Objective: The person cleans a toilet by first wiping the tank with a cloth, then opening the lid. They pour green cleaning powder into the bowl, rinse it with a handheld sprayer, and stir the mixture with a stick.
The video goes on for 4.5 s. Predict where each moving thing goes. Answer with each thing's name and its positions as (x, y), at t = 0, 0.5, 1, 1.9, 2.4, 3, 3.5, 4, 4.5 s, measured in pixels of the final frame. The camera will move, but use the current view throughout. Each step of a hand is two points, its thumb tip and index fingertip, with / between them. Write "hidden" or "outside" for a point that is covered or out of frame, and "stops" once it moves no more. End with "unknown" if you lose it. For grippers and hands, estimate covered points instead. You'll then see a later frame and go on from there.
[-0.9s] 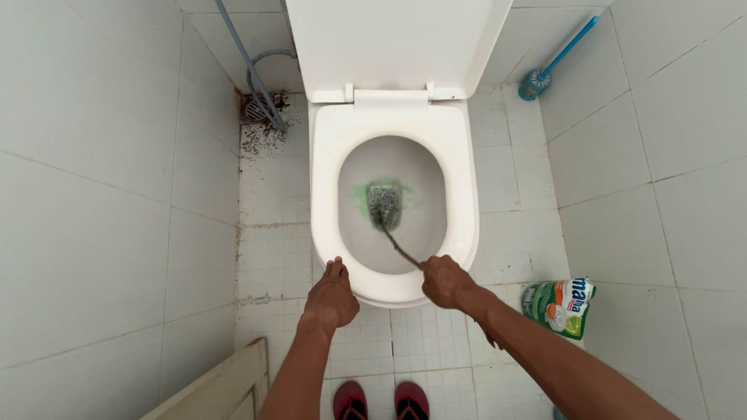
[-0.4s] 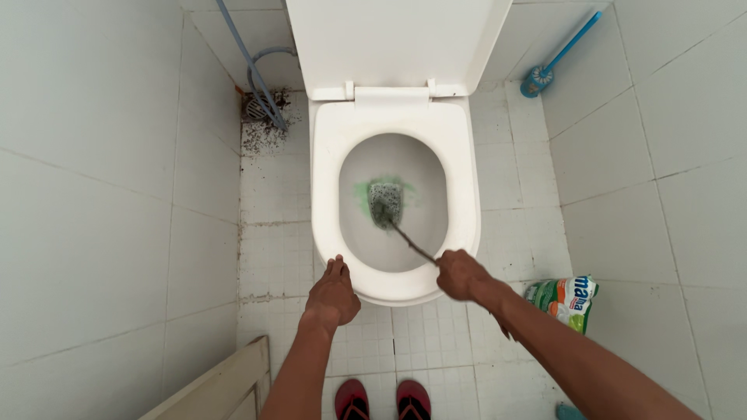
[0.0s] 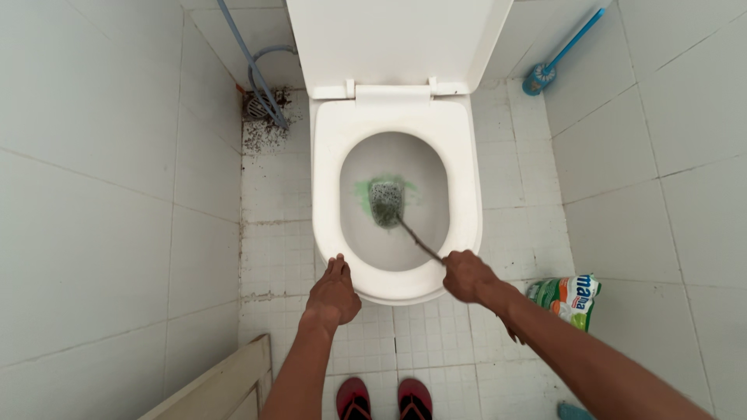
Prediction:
right hand: (453, 273)/(448, 271) (446, 263)/(438, 258) (452, 265)/(442, 259) (449, 260)/(443, 258) (452, 261)/(444, 256) (452, 270)/(449, 274) (458, 255)/(447, 256) (460, 255)/(450, 253) (462, 260)/(453, 263)

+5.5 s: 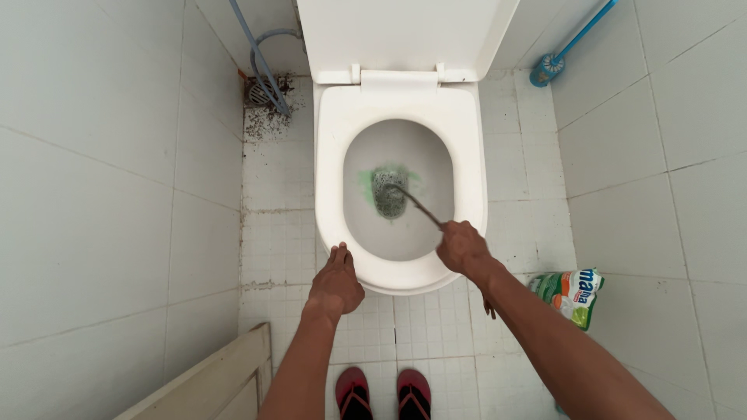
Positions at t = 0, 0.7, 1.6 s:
thin brown wooden stick: (432, 218) (428, 236) (425, 243)
right hand: (448, 245)/(445, 240) (450, 254)/(441, 244) (446, 263)/(442, 256)

